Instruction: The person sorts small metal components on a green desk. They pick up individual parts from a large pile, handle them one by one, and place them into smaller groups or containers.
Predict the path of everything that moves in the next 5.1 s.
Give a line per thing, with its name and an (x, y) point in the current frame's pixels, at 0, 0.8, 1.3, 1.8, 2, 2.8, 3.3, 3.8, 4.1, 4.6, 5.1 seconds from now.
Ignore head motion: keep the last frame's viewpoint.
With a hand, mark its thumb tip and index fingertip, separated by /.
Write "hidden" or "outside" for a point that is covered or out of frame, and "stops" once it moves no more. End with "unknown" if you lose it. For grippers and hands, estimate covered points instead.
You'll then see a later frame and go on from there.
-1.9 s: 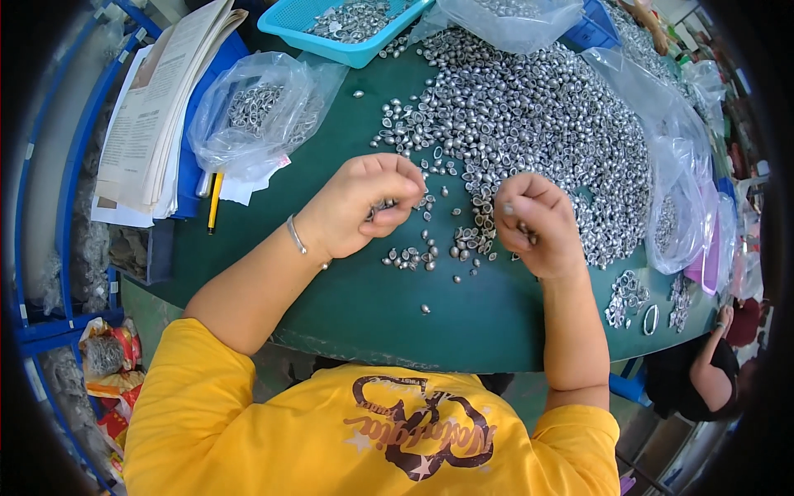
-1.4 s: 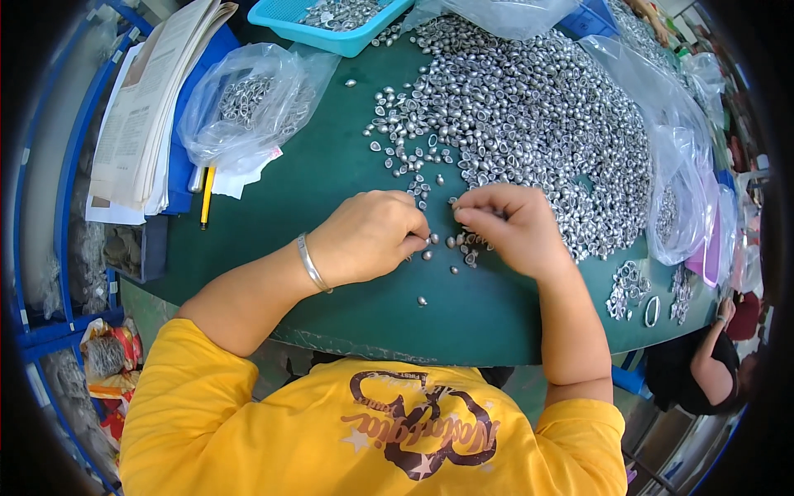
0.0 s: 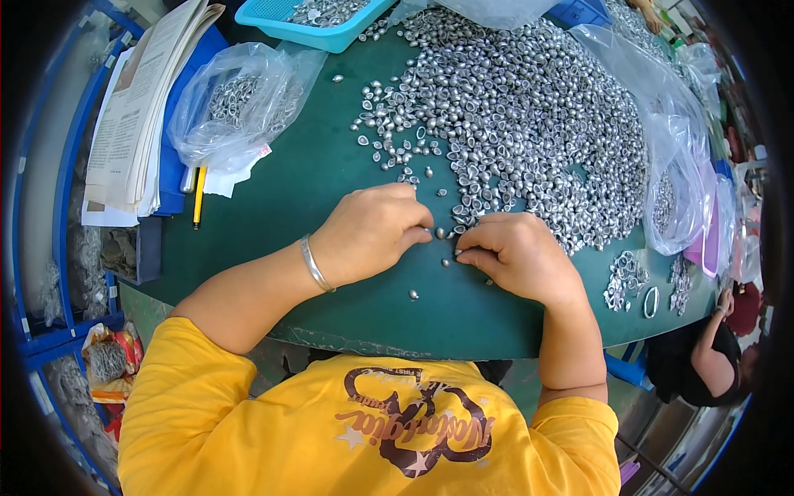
handful of small silver metal parts: hidden (380, 204) (393, 204) (405, 204) (410, 203) (497, 170) hidden hidden hidden hidden hidden
handful of small silver metal parts: hidden hidden (550, 209) (524, 205) (515, 204) (502, 173) hidden hidden hidden hidden hidden
left hand: (428, 236)/(427, 225) (412, 180)/(411, 186) (447, 201)/(455, 194) (442, 207)/(449, 202) (448, 206)/(452, 200) (490, 135)/(513, 139) outside (438, 266)/(445, 260) (427, 234)/(436, 226) (475, 218)/(477, 213) (473, 201)/(469, 196)
right hand: (467, 257)/(467, 250) (466, 230)/(465, 223) (545, 190)/(530, 188) (468, 203)/(470, 197) (483, 198)/(478, 191) (531, 187)/(530, 157) (563, 154)/(559, 145) (491, 298)/(490, 299) (485, 244)/(481, 233) (501, 226)/(504, 215) (504, 197)/(501, 191)

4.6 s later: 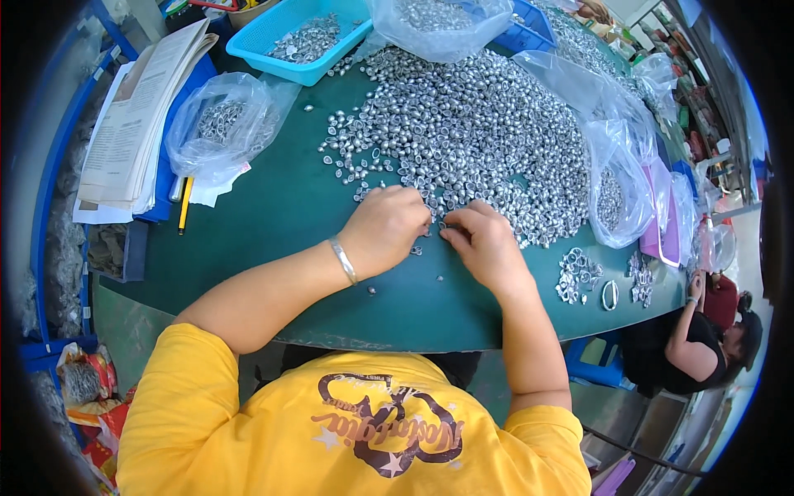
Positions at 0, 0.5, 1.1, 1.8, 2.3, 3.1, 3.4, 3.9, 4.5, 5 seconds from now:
handful of small silver metal parts: hidden hidden hidden hidden (379, 184) (395, 198) (398, 202) (392, 201) stops
left hand: (425, 225)/(426, 220) (423, 212)/(419, 208) (400, 154)/(401, 158) (423, 202)/(420, 199) (400, 190)/(404, 187) (420, 206)/(420, 204) (424, 213)/(425, 207) (417, 217)/(417, 210) (417, 215)/(418, 207) (417, 210)/(415, 205)
right hand: (449, 232)/(451, 223) (450, 206)/(448, 201) (457, 199)/(458, 197) (460, 195)/(460, 189) (437, 218)/(440, 211) (434, 219)/(436, 203) (431, 223)/(435, 206) (431, 224)/(434, 210) (426, 217)/(425, 206) (429, 216)/(425, 202)

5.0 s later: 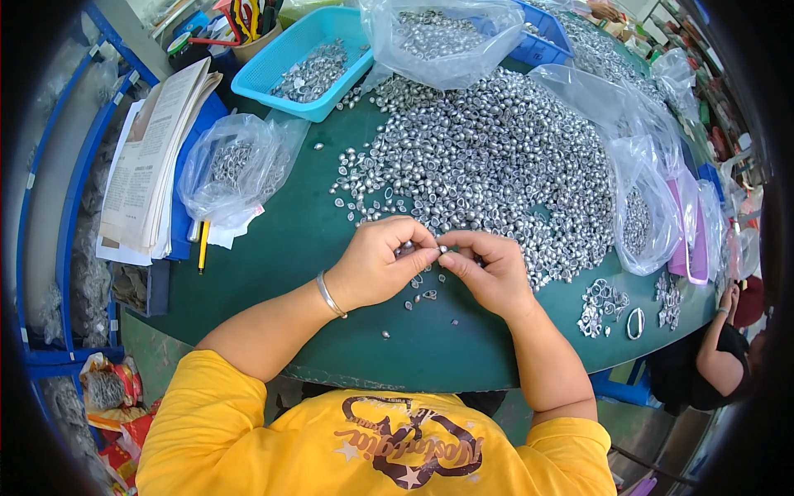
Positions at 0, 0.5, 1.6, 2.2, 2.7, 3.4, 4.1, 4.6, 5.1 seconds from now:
handful of small silver metal parts: (404, 249) hidden hidden hidden hidden hidden (369, 267) (336, 263) (305, 259)
left hand: (431, 253)/(429, 247) (441, 246)/(437, 243) (415, 233)/(410, 226) (419, 232)/(417, 226) (380, 230)/(382, 231) (398, 250)/(398, 245) (381, 242)/(381, 242) (394, 298)/(390, 290) (318, 235)/(319, 234)
right hand: (443, 259)/(440, 243) (456, 242)/(454, 237) (435, 237)/(439, 231) (452, 232)/(453, 223) (464, 252)/(465, 243) (472, 246)/(479, 244) (470, 236)/(471, 231) (489, 250)/(489, 244) (454, 247)/(454, 245)

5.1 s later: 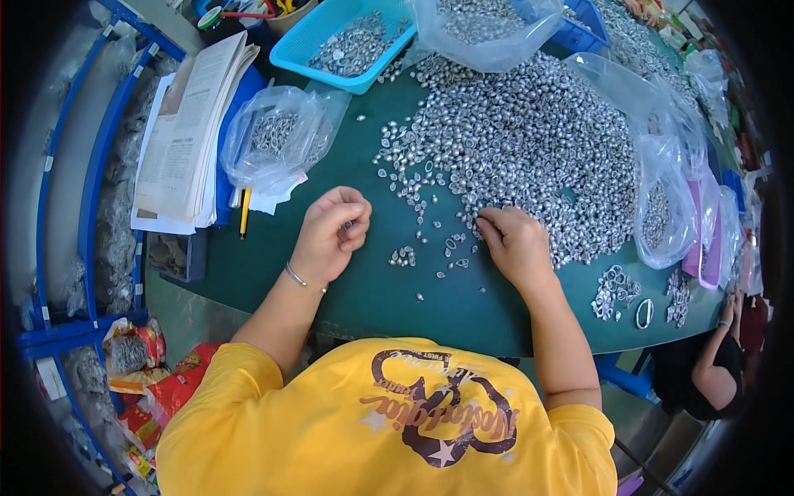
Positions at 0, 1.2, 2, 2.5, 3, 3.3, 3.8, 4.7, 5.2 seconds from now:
handful of small silver metal parts: (349, 226) (377, 243) (435, 237) (473, 233) hidden hidden hidden hidden (491, 252)
handful of small silver metal parts: hidden (549, 242) hidden hidden (576, 270) hidden hidden hidden hidden
left hand: (362, 203)/(363, 203) (401, 247)/(401, 242) (501, 230)/(502, 228) (500, 223)/(498, 227) (507, 241)/(513, 236) (509, 238)/(514, 234) (514, 251)/(515, 250) (512, 263)/(513, 260) (522, 244)/(529, 245)
right hand: (486, 220)/(486, 219) (544, 227)/(541, 212) (494, 256)/(498, 248) (545, 254)/(540, 250) (577, 257)/(566, 253) (524, 254)/(522, 248) (547, 252)/(543, 248) (535, 266)/(534, 264) (535, 283)/(539, 279)

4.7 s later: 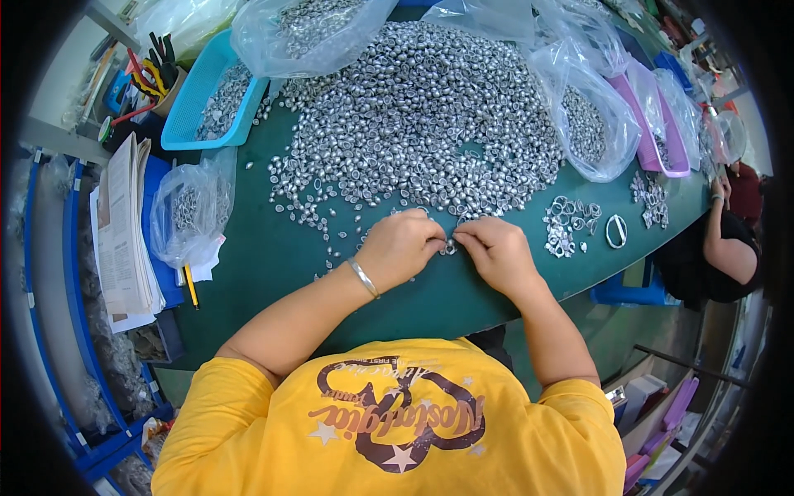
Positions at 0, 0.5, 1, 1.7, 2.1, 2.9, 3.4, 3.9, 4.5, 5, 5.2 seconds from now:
handful of small silver metal parts: hidden (397, 243) hidden hidden hidden (418, 228) hidden hidden hidden hidden hidden
handful of small silver metal parts: hidden hidden hidden hidden (522, 261) (514, 252) hidden hidden (517, 238) (511, 231) (508, 234)
left hand: (440, 241)/(439, 238) (426, 222)/(435, 221) (448, 252)/(444, 247) (443, 229)/(446, 222) (458, 239)/(460, 236) (450, 236)/(445, 234) (450, 239)/(452, 239) (460, 234)/(459, 227) (449, 243)/(452, 233) (440, 246)/(441, 238) (446, 247)/(446, 239)
right hand: (463, 235)/(462, 233) (472, 251)/(476, 246) (471, 246)/(469, 237) (476, 253)/(477, 248) (496, 250)/(498, 246) (491, 242)/(495, 241) (483, 239)/(483, 233) (501, 227)/(494, 232) (497, 224)/(497, 219) (486, 222)/(488, 221) (483, 239)/(485, 236)

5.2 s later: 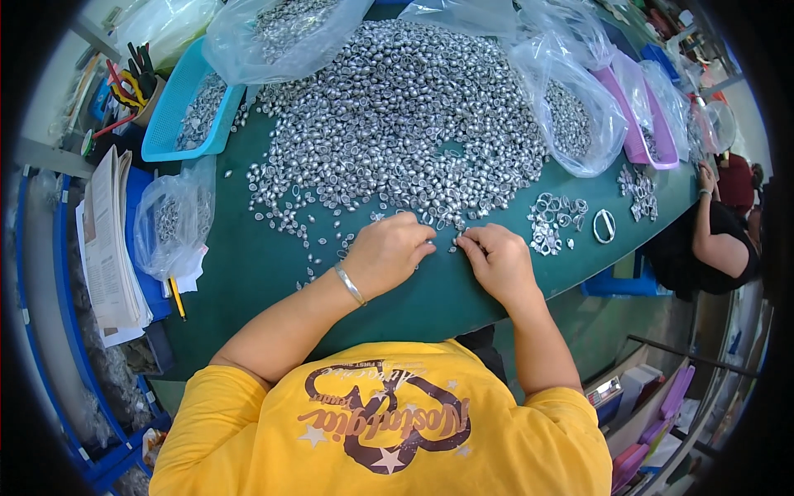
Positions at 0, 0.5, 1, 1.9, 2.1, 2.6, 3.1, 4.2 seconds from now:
handful of small silver metal parts: hidden (406, 238) (394, 272) (374, 263) (370, 224) (364, 223) (358, 223) (386, 214)
handful of small silver metal parts: (491, 233) (483, 244) (473, 255) (492, 239) (490, 235) (488, 227) hidden hidden
left hand: (429, 248)/(429, 240) (431, 239)/(430, 241) (421, 244)/(434, 248) (393, 242)/(397, 241) (401, 226)/(403, 229) (425, 213)/(421, 211) (380, 225)/(384, 222) (399, 224)/(395, 216)
right hand: (466, 239)/(469, 236) (462, 239)/(461, 232) (454, 252)/(446, 249) (469, 230)/(464, 238) (442, 212)/(445, 210) (475, 205)/(469, 207) (441, 202)/(440, 199) (423, 211)/(422, 204)

